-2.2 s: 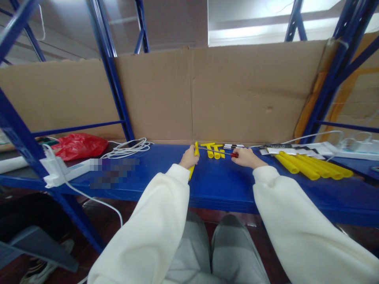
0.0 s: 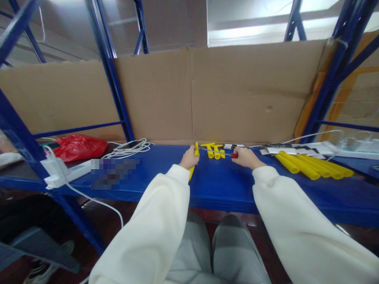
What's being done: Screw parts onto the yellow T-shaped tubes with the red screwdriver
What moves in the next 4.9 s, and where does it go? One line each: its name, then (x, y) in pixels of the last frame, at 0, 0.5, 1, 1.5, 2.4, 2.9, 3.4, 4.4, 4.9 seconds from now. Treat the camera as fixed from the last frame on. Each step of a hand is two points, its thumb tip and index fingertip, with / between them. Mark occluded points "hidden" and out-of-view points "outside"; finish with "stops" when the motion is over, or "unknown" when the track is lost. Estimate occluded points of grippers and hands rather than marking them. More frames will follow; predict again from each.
red-handled screwdriver: (228, 155) (229, 155) (229, 162) (226, 163) (230, 164) stops
yellow T-shaped tube: (194, 158) (195, 159) (194, 159) (195, 158) (199, 159) (196, 158) (196, 159) (200, 159) (226, 156)
left hand: (197, 156)/(198, 151) (197, 156)/(198, 151) (197, 156)/(197, 150) (198, 156)/(198, 150) (205, 156)/(206, 150) (200, 153)/(199, 146) (200, 154)/(200, 147) (206, 152)/(204, 145) unknown
right hand: (234, 158)/(233, 158) (235, 156)/(234, 156) (231, 166)/(232, 164) (225, 162)/(225, 159) (205, 148)/(207, 148) (231, 149)/(231, 150) (238, 155)/(239, 155) (231, 148)/(229, 148) (236, 146)/(233, 145)

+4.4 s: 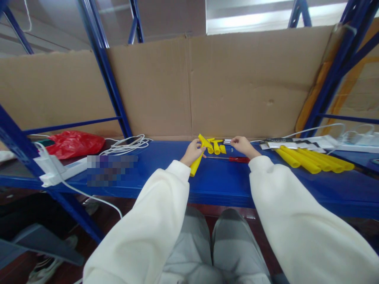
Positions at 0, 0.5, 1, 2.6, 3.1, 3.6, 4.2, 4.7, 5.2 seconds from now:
yellow T-shaped tube: (199, 155) (225, 151) (222, 151) (196, 153) stops
right hand: (231, 143)/(229, 144) (236, 142)/(233, 140) (238, 146)/(235, 146) (233, 140)/(231, 142) (244, 150)/(248, 150) (243, 151)/(249, 150) (240, 152)/(249, 150) (243, 150)/(249, 150) (238, 143)/(245, 139)

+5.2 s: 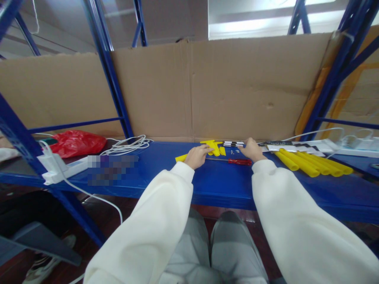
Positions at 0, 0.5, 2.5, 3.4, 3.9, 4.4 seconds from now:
right hand: (238, 145)/(245, 141) (219, 152)/(208, 145) (219, 150)/(219, 150) (220, 152)/(220, 150) (224, 152)/(222, 154) (212, 143)/(212, 149)

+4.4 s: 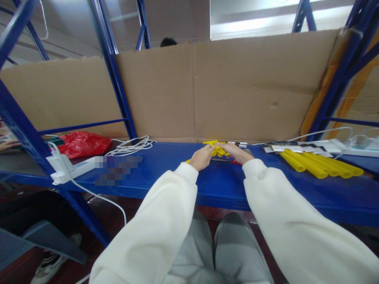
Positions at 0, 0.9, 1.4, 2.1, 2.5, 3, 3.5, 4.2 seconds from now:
red-handled screwdriver: (233, 162) (233, 162) (233, 162) (233, 162) (233, 162) (232, 160) (238, 159) (248, 157)
yellow T-shaped tube: (207, 154) (222, 145) (195, 144) (204, 144) (207, 145) (207, 148) stops
left hand: (209, 154)/(217, 146) (214, 153)/(212, 150) (193, 146)/(191, 150) (208, 145)/(204, 145) (212, 146)/(208, 143) (202, 144)/(201, 138) (199, 155)/(201, 149) (206, 155)/(208, 153)
right hand: (215, 144)/(215, 150) (236, 134)/(232, 135) (226, 147)/(224, 151) (223, 151)/(222, 156) (218, 156)/(219, 159) (229, 161)/(226, 162) (235, 159)/(234, 159) (223, 155)/(219, 157)

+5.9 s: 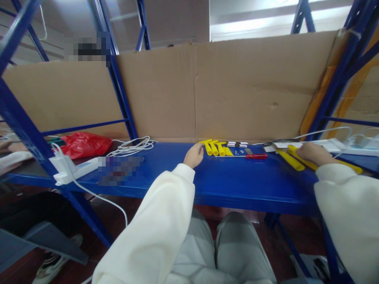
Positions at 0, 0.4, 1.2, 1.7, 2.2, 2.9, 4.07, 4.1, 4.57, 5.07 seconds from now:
yellow T-shaped tube: (303, 157) (255, 135) (221, 148) (218, 152) (207, 146) (200, 152) (202, 154) stops
black and white card sleeve: (288, 146) (244, 126) (217, 142) (212, 142) (210, 143) (238, 137) (236, 130) (236, 132) (236, 139) (235, 141)
left hand: (201, 148)/(205, 144) (210, 137)/(210, 134) (217, 144)/(217, 142) (204, 135)/(208, 138) (190, 136)/(201, 135) (199, 144)/(191, 138) (202, 143)/(197, 139) (202, 143)/(197, 140) (205, 145)/(201, 140) (206, 145)/(203, 140)
right hand: (295, 149)/(297, 152) (250, 133)/(252, 132) (220, 149)/(222, 142) (219, 144)/(219, 146) (218, 137)/(225, 145) (239, 138)/(240, 135) (243, 134)/(239, 130) (242, 135)/(237, 131) (243, 141)/(239, 143) (247, 142)/(242, 141)

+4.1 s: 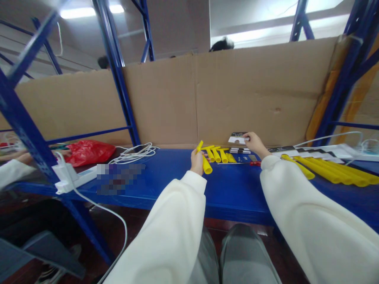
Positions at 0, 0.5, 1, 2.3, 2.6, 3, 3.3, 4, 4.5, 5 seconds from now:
yellow T-shaped tube: (205, 161) (207, 162) (207, 162) (208, 163) (208, 162) (207, 163) (207, 165) (205, 165) (205, 165) (193, 168)
black and white card sleeve: (239, 138) (239, 146) stops
left hand: (204, 150)/(199, 146) (207, 152)/(203, 146) (208, 152)/(205, 146) (207, 153)/(208, 149) (208, 152)/(207, 149) (207, 153)/(208, 149) (208, 153)/(208, 150) (207, 152)/(206, 151) (208, 154)/(209, 152) (202, 160)/(201, 160)
right hand: (245, 141)/(240, 137) (247, 147)/(242, 149) (250, 149)/(246, 147) (248, 156)/(247, 155) (250, 156)/(247, 156) (250, 153)/(248, 149) (253, 143)/(249, 142) (252, 165)/(251, 166) (249, 169)/(248, 167) (246, 168)/(247, 165)

